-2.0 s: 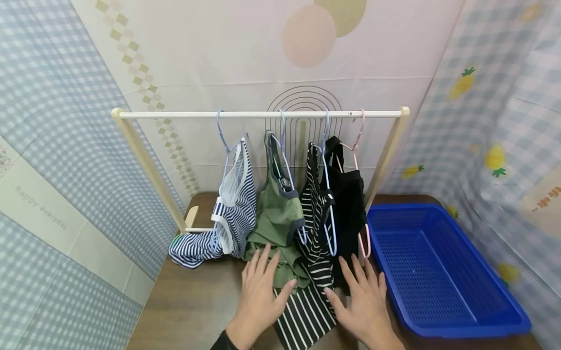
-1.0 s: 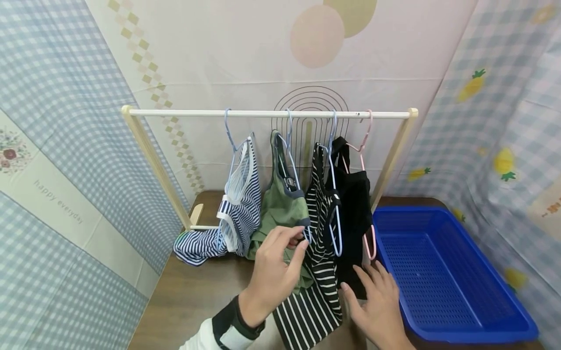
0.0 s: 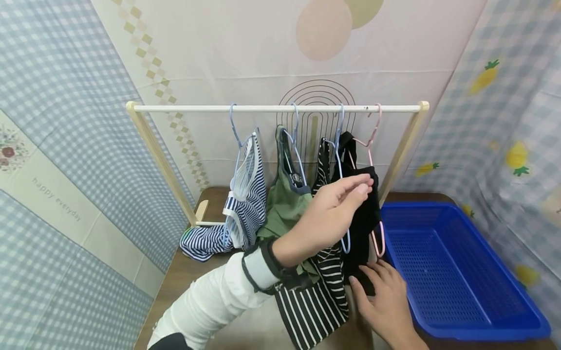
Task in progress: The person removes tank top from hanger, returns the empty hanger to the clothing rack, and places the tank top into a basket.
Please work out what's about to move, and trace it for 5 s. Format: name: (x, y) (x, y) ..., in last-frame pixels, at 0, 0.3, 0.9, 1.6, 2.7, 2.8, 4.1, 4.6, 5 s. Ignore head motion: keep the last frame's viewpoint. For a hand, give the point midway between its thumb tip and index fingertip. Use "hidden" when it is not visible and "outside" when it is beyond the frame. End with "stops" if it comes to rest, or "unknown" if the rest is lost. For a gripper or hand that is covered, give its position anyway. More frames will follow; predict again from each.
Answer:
pink plastic hanger: (370, 154) (370, 154) (370, 145) (374, 148) (377, 144) (379, 143) (379, 193) (384, 215) (387, 228)
black tank top: (365, 221) (365, 221) (365, 221) (360, 214) (356, 208) (357, 208) (359, 253) (365, 276) (380, 286)
left hand: (370, 180) (374, 171) (384, 150) (381, 162) (385, 145) (386, 145) (386, 195) (394, 219) (393, 231)
right hand: (357, 274) (359, 275) (354, 276) (356, 278) (356, 277) (357, 277) (388, 265) (390, 267) (396, 267)

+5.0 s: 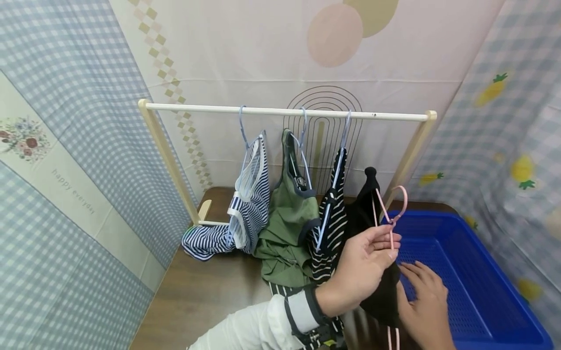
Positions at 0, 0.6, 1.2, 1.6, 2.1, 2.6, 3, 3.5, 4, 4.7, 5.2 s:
pink plastic hanger: (391, 234) (380, 230) (373, 230) (372, 226) (370, 225) (373, 225) (373, 225) (372, 225) (370, 226) (367, 224) (362, 220)
black tank top: (384, 291) (375, 284) (373, 281) (372, 278) (368, 278) (369, 279) (367, 278) (367, 280) (365, 284) (364, 290) (359, 289)
left hand: (397, 237) (389, 232) (382, 230) (380, 226) (378, 224) (380, 224) (379, 223) (379, 221) (375, 221) (372, 218) (366, 214)
right hand: (398, 274) (393, 267) (393, 260) (394, 258) (384, 251) (382, 252) (380, 253) (383, 272) (383, 283) (390, 307) (387, 321)

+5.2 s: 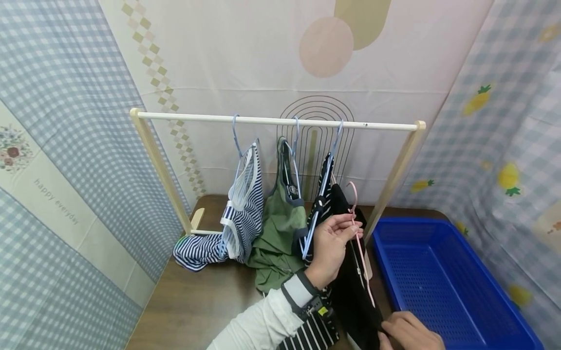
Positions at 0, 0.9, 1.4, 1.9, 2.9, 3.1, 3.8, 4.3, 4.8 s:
pink plastic hanger: (355, 227) (352, 228) (352, 229) (354, 233) (352, 240) (352, 240) (348, 243) stops
black tank top: (353, 297) (352, 296) (350, 296) (348, 290) (343, 284) (341, 284) (356, 298) stops
left hand: (360, 221) (355, 217) (356, 217) (359, 224) (358, 232) (357, 232) (353, 234) (353, 236) (355, 238)
right hand: (382, 329) (382, 331) (378, 316) (369, 273) (355, 265) (355, 266) (356, 252) (354, 228) (354, 225)

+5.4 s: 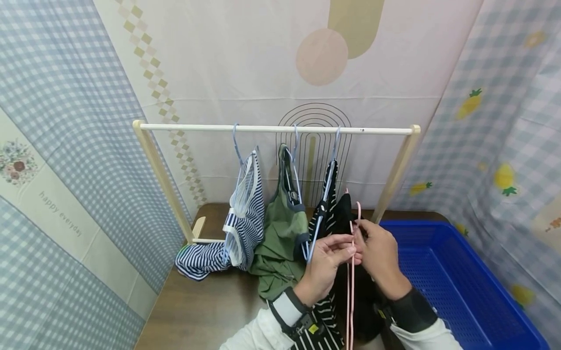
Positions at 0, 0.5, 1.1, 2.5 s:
right hand: (357, 225) (357, 218) (357, 209) (357, 210)

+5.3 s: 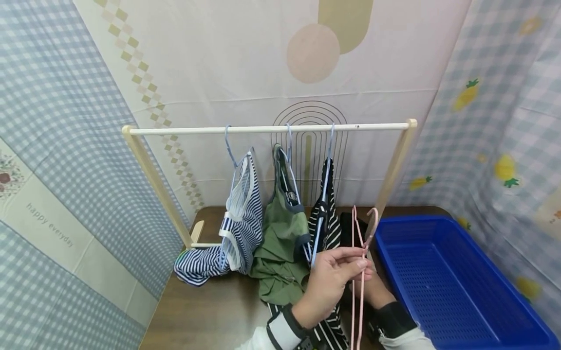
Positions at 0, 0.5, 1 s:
pink plastic hanger: (363, 262) (374, 259) (382, 244)
left hand: (370, 257) (382, 254) (389, 236)

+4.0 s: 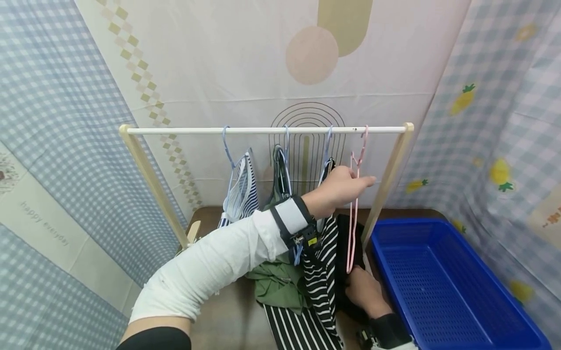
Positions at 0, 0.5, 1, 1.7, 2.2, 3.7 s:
black tank top: (345, 254) (345, 255) (350, 254) (350, 255) (350, 253) (361, 259)
left hand: (370, 184) (366, 179) (308, 204) (283, 247) (279, 254) (268, 261)
right hand: (352, 286) (353, 288) (351, 286) (355, 286) (355, 286) (385, 240)

